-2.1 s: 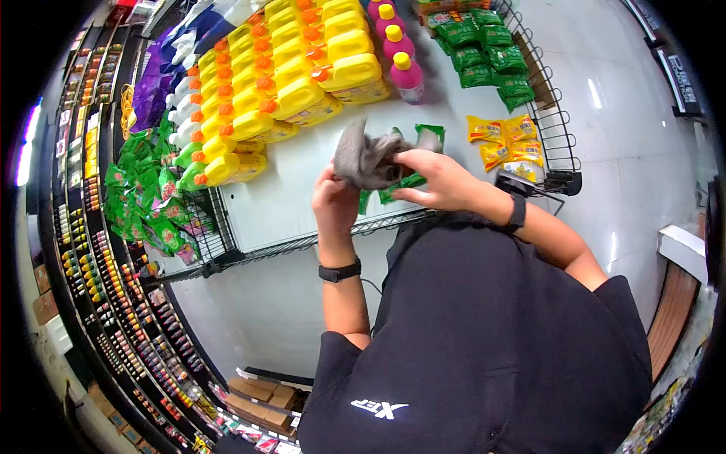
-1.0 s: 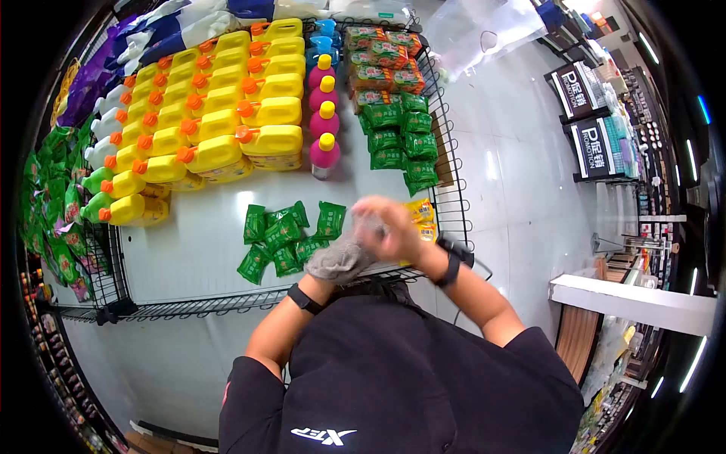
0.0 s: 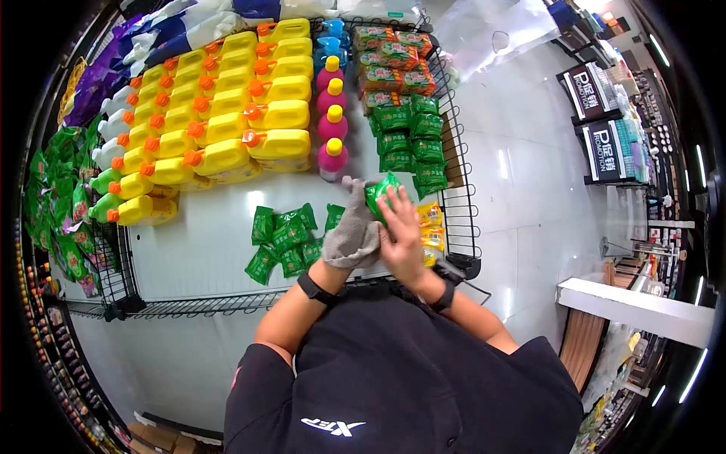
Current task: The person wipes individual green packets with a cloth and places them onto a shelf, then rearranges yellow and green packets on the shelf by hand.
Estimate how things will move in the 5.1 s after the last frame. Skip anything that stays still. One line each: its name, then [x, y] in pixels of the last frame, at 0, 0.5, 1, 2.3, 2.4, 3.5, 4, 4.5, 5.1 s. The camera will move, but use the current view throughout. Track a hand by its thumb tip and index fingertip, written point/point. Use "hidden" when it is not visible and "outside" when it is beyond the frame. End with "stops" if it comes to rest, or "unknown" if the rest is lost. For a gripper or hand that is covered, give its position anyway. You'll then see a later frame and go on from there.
gray cloth: [352, 232] [336, 237] [362, 262] [386, 264] [384, 269] [272, 276] [290, 254] [271, 239] [309, 244]
green packet: [382, 194] [383, 222] [406, 248] hidden hidden [309, 227] [308, 217] stops
green packet: hidden hidden hidden hidden hidden hidden hidden [420, 172] [393, 200]
left hand: [353, 181]/[392, 182] [364, 205]/[379, 200] [393, 257]/[410, 239] [411, 269]/[413, 236] [409, 278]/[408, 248] [309, 255]/[266, 256] [269, 220]/[289, 224] [313, 249]/[271, 209] [331, 244]/[321, 216]
right hand: [387, 218]/[388, 193] [369, 254]/[388, 228] [388, 269]/[407, 238] [430, 255]/[387, 231] [416, 253]/[378, 237] [324, 222]/[320, 222] [324, 224]/[332, 213] [396, 182]/[406, 167] [393, 205]/[402, 198]

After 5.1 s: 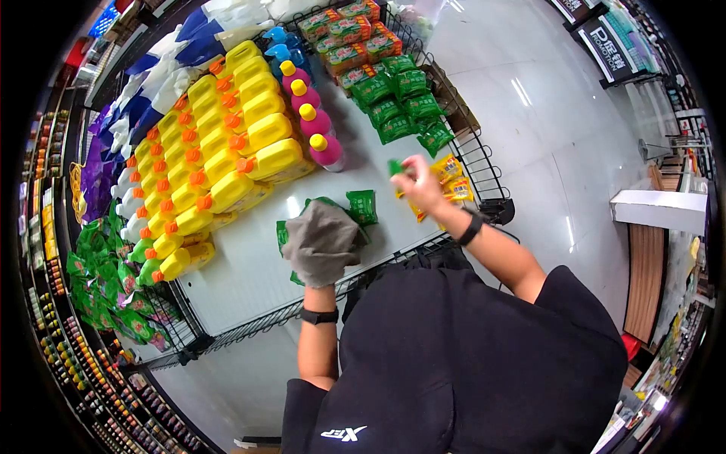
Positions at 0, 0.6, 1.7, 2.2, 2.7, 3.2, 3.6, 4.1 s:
gray cloth: [321, 242] [344, 249] [361, 254] [295, 261] [239, 264] [235, 279] [221, 298] [358, 234]
green packet: [398, 169] [361, 227] [393, 239] [321, 249] [265, 256] [263, 263] stops
green packet: [436, 138] [436, 138] [436, 138] [436, 138] [430, 137] [423, 149] [414, 158] [387, 244]
left hand: [342, 235]/[323, 212] [374, 225]/[352, 225] [386, 241]/[380, 234] [307, 251]/[313, 242] [246, 255]/[246, 251] [245, 262]/[240, 253] [227, 280]/[210, 268] [347, 222]/[365, 187]
right hand: [395, 175]/[404, 165] [382, 263]/[378, 239] [386, 273]/[389, 251] [389, 241]/[387, 238] [431, 149]/[434, 131] [422, 161]/[427, 137] [412, 165]/[414, 147] [389, 269]/[377, 235]

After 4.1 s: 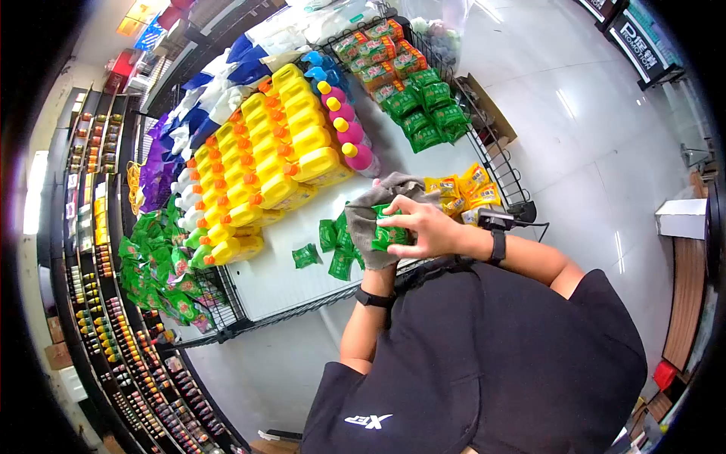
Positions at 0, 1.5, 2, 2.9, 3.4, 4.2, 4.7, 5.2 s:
gray cloth: [369, 221] [402, 245] [374, 221] [346, 272] [404, 203] [364, 250] [375, 266] [334, 274]
green packet: [389, 229] hidden [416, 238] [422, 242] [422, 242] hidden hidden hidden
green packet: hidden [432, 134] [432, 134] [424, 153] [420, 172] [405, 242] [378, 229] [397, 218]
left hand: [359, 211]/[376, 183] [415, 231]/[410, 220] [400, 235]/[373, 210] [365, 264]/[354, 250] [417, 205]/[406, 189] [341, 226]/[370, 202] [384, 231]/[368, 218] [355, 258]/[340, 240]
right hand: [393, 252]/[383, 222] [418, 218]/[403, 227] [418, 231]/[412, 224] [431, 164]/[428, 148] [407, 175]/[383, 204] [390, 249]/[374, 224] [377, 245]/[363, 204] [394, 230]/[392, 204]

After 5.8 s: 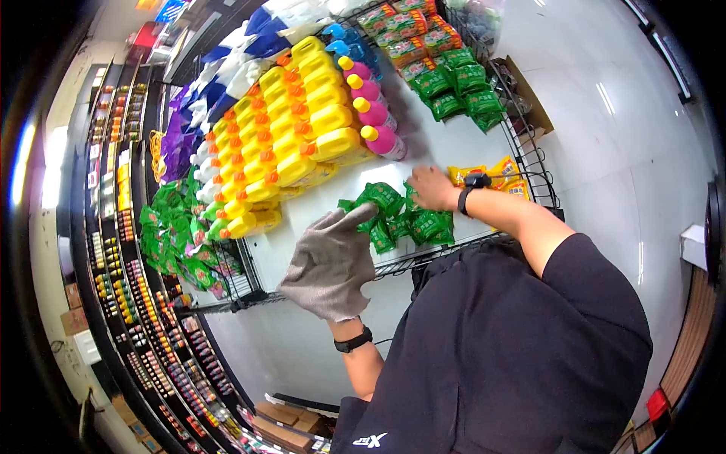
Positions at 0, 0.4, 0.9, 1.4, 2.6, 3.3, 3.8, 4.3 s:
gray cloth: [330, 263] [344, 252] [391, 233] [409, 253] [368, 280] [376, 245] [401, 216] [394, 235]
green packet: [432, 83] [428, 80] [416, 167] [448, 222] [425, 229] [421, 213] hidden hidden
green packet: [470, 77] [470, 77] [470, 77] [470, 77] [470, 77] [468, 76] [423, 213] [425, 229]
left hand: [319, 262]/[312, 242] [320, 249]/[315, 229] [385, 222]/[384, 202] [404, 205]/[420, 201] [363, 260]/[356, 255] [365, 221]/[391, 209] [425, 213]/[419, 191] [392, 207]/[405, 201]
right hand: [416, 198]/[414, 181] [436, 87]/[424, 70] [419, 188]/[411, 161] [433, 224]/[435, 192] [412, 226]/[424, 227] [472, 86]/[464, 65] [421, 227]/[410, 200] [421, 234]/[422, 198]

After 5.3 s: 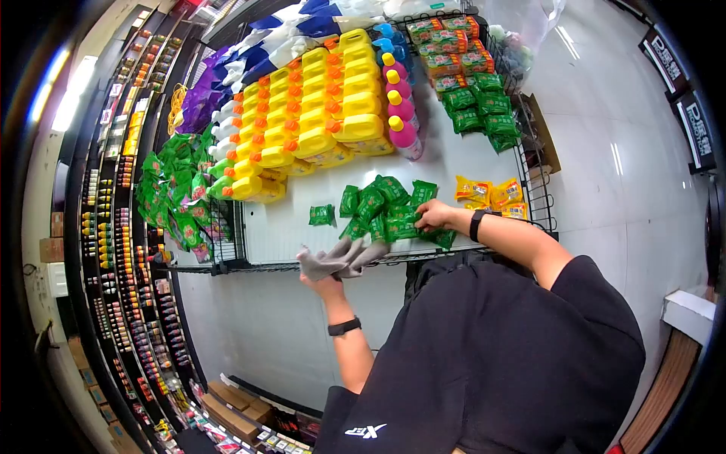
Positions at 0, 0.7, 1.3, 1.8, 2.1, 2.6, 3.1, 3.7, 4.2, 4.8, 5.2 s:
gray cloth: [338, 259] [303, 244] [400, 207] [417, 217] [412, 223] [402, 229] [332, 260] [294, 220] [333, 212] [391, 191] [381, 237]
green packet: [413, 218] [408, 204] hidden hidden hidden hidden hidden hidden hidden hidden hidden
green packet: [499, 125] [499, 125] [465, 151] [447, 214] [439, 233] [421, 249] [420, 220] [423, 207] hidden hidden hidden
green packet: hidden hidden [501, 135] [501, 135] [501, 135] [501, 135] [501, 135] [500, 132] [488, 128] [391, 233] [381, 212]
left hand: [303, 257]/[313, 251] [253, 255]/[267, 216] [392, 194]/[401, 179] [425, 204]/[426, 199] [416, 207]/[423, 210] [395, 221]/[395, 233] [299, 253]/[313, 242] [261, 266]/[274, 229] [292, 247]/[314, 202] [369, 216]/[395, 192] [358, 224]/[380, 197]
right hand: [415, 227]/[413, 218] [480, 158]/[482, 145] [465, 163]/[464, 149] [434, 221]/[434, 202] [441, 230]/[444, 235] [421, 246]/[418, 247] [423, 222]/[432, 217] [495, 149]/[493, 134] [484, 131]/[489, 127] [412, 250]/[399, 243] [406, 229]/[391, 221]

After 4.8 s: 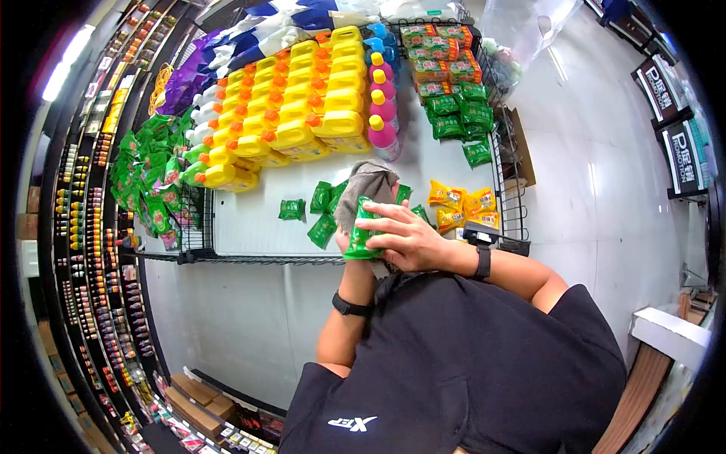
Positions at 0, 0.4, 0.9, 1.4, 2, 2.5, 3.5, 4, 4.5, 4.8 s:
gray cloth: [365, 190] [352, 235] [333, 209] [393, 207] [300, 249] [352, 218] [365, 211] [334, 202] [349, 197] [358, 202]
green packet: [364, 230] [356, 209] [378, 212] [393, 232] hidden hidden hidden hidden hidden hidden
green packet: [478, 153] [478, 153] [478, 153] [478, 153] [478, 153] [478, 153] [478, 153] [471, 148] [358, 173] [370, 184]
left hand: [341, 213]/[370, 191] [330, 220]/[354, 194] [364, 226]/[364, 208] [371, 221]/[374, 216] [267, 269]/[281, 237] [379, 211]/[368, 190] [382, 195]/[384, 183] [385, 211]/[363, 170] [351, 174]/[366, 159] [368, 175]/[385, 173]
right hand: [383, 250]/[371, 242] [379, 228]/[364, 219] [382, 209]/[367, 202] [395, 198]/[380, 199] [402, 205]/[413, 190] [373, 207]/[373, 189] [403, 222]/[397, 212] [464, 162]/[476, 147] [368, 208]/[368, 175] [377, 209]/[378, 182]

